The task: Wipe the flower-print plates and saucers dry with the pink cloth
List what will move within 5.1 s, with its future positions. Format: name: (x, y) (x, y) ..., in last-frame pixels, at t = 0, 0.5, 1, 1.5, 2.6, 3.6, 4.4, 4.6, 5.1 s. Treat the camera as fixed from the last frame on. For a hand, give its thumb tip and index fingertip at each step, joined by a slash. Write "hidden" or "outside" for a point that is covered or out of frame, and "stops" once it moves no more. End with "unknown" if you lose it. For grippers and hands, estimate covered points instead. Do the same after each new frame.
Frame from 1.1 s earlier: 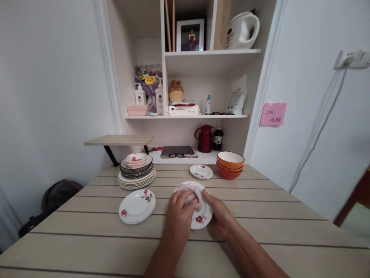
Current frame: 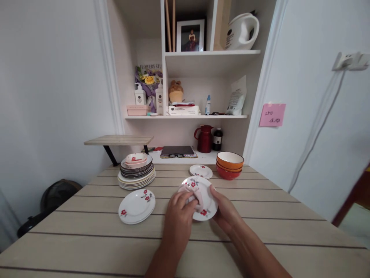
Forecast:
white flower-print saucer: (198, 198) (197, 203) (191, 212) (193, 206) (198, 198) (193, 209) (195, 208) (197, 205) (192, 209)
pink cloth: (194, 198) (204, 202) (195, 198) (191, 195) (200, 201) (199, 202) (201, 202) (200, 201) (193, 199)
left hand: (191, 207)/(199, 203) (201, 216)/(208, 209) (194, 210)/(199, 202) (190, 206)/(196, 198) (196, 213)/(203, 206) (198, 215)/(203, 202) (200, 217)/(201, 197) (197, 213)/(199, 196) (194, 207)/(193, 193)
right hand: (208, 186)/(200, 189) (205, 188)/(197, 193) (198, 192)/(190, 196) (201, 190)/(194, 194) (208, 186)/(200, 190) (201, 190)/(193, 196) (201, 190)/(194, 195) (205, 188)/(197, 193) (199, 191)/(191, 197)

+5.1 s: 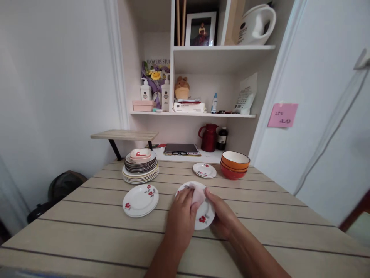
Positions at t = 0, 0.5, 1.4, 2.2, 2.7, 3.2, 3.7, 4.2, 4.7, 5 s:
white flower-print saucer: (195, 205) (198, 202) (195, 205) (199, 198) (193, 202) (178, 197) (182, 199) (186, 199) (188, 200) (176, 196)
pink cloth: (198, 196) (213, 206) (200, 197) (201, 194) (195, 200) (180, 198) (182, 193) (186, 194) (186, 193) (183, 205)
left hand: (198, 204)/(198, 190) (208, 218)/(210, 200) (197, 207)/(198, 190) (180, 186)/(174, 179) (182, 192)/(191, 190) (173, 191)/(178, 187) (175, 191)/(183, 187) (178, 191)/(185, 187) (180, 191)/(188, 187) (170, 193)/(178, 188)
right hand: (203, 188)/(195, 194) (208, 186)/(201, 193) (203, 188)/(195, 194) (206, 186)/(197, 187) (197, 189)/(192, 189) (194, 200)/(186, 183) (191, 198)/(185, 190) (195, 201)/(187, 191) (195, 201)/(188, 187) (194, 210)/(185, 201)

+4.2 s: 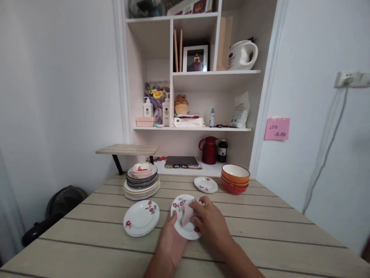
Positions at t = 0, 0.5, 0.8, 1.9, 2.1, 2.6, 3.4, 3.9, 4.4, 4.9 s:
white flower-print saucer: (187, 217) (190, 218) (177, 214) (178, 215) (190, 223) (190, 224) (194, 228) (189, 221) (181, 217) (192, 225)
pink cloth: (188, 212) (187, 210) (184, 224) (185, 224) (183, 224) (184, 224) (190, 217) (184, 222) (191, 222) (201, 215)
left hand: (180, 208)/(186, 204) (181, 208)/(189, 203) (171, 210)/(179, 205) (174, 209)/(179, 204) (184, 211)/(189, 207) (186, 212)/(191, 207) (191, 216)/(191, 205) (186, 212)/(187, 203) (178, 211)/(181, 204) (184, 213)/(188, 207)
right hand: (196, 219)/(189, 208) (197, 219)/(189, 204) (196, 229)/(187, 219) (199, 225)/(188, 217) (196, 223)/(185, 214) (198, 227)/(186, 217) (202, 218)/(190, 205) (200, 222)/(188, 211) (204, 221)/(192, 212) (213, 214)/(202, 204)

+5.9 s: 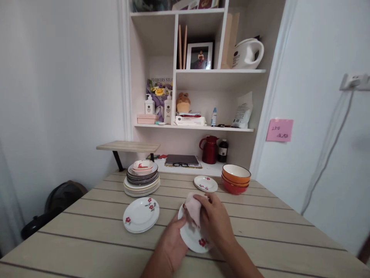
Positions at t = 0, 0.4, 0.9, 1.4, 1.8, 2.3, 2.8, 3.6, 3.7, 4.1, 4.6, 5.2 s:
white flower-print saucer: (196, 227) (192, 218) (187, 212) (199, 226) (192, 222) (192, 221) (187, 218) (189, 218) (190, 218) (183, 211) (183, 209) (189, 214)
pink cloth: (193, 208) (183, 223) (192, 212) (201, 239) (206, 262) (206, 262) (216, 274) (187, 215) (185, 211) (186, 206) (183, 202) (186, 200)
left hand: (190, 214)/(193, 204) (183, 207)/(188, 202) (180, 205)/(186, 198) (195, 217)/(197, 208) (188, 212)/(193, 206) (184, 210)/(187, 205) (180, 209)/(183, 204) (183, 208)/(187, 203) (183, 208)/(186, 201) (176, 204)/(180, 198) (178, 205)/(180, 197) (182, 207)/(184, 199)
right hand: (204, 209)/(194, 198) (193, 218)/(181, 205) (204, 212)/(192, 197) (210, 212)/(196, 202) (204, 212)/(197, 192) (206, 205)/(205, 188) (203, 263)/(200, 251) unknown

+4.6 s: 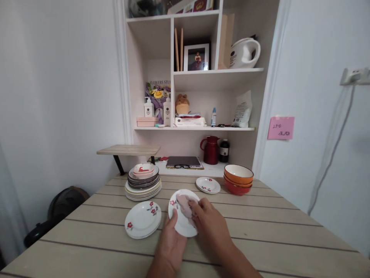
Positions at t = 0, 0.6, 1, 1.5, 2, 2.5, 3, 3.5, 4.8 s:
white flower-print saucer: (186, 213) (191, 218) (194, 218) (184, 213) (189, 218) (194, 224) (194, 225) (190, 221) (187, 219)
pink cloth: (185, 205) (188, 203) (183, 217) (188, 210) (195, 202) (194, 203) (186, 212) (183, 215) (184, 217)
left hand: (180, 208)/(182, 200) (184, 210)/(187, 202) (183, 209)/(188, 203) (176, 207)/(180, 201) (181, 209)/(185, 201) (184, 210)/(188, 203) (186, 212)/(189, 206) (182, 210)/(186, 205) (181, 211)/(185, 207)
right hand: (199, 216)/(189, 204) (199, 216)/(192, 200) (190, 227)/(183, 209) (197, 222)/(191, 210) (203, 214)/(199, 202) (201, 215)/(196, 204) (195, 223)/(188, 211) (193, 227)/(186, 218) (193, 230)/(187, 219)

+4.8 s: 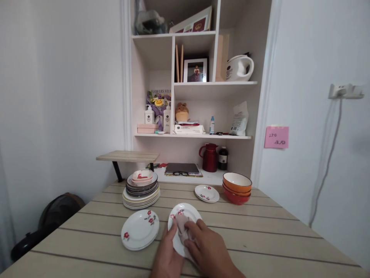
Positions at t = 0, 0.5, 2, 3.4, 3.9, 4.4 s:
white flower-print saucer: (186, 229) (183, 230) (189, 233) (192, 235) (186, 231) (197, 241)
pink cloth: (183, 226) (194, 217) (198, 217) (188, 223) (192, 223) (195, 225)
left hand: (179, 220)/(184, 216) (178, 220)/(182, 214) (181, 221)/(185, 215) (185, 222)/(188, 215) (180, 220)/(185, 215) (189, 225)/(191, 217)
right hand: (192, 241)/(185, 229) (201, 226)/(198, 216) (204, 224)/(201, 217) (196, 233)/(191, 226) (200, 233)/(196, 226) (201, 228)/(197, 221)

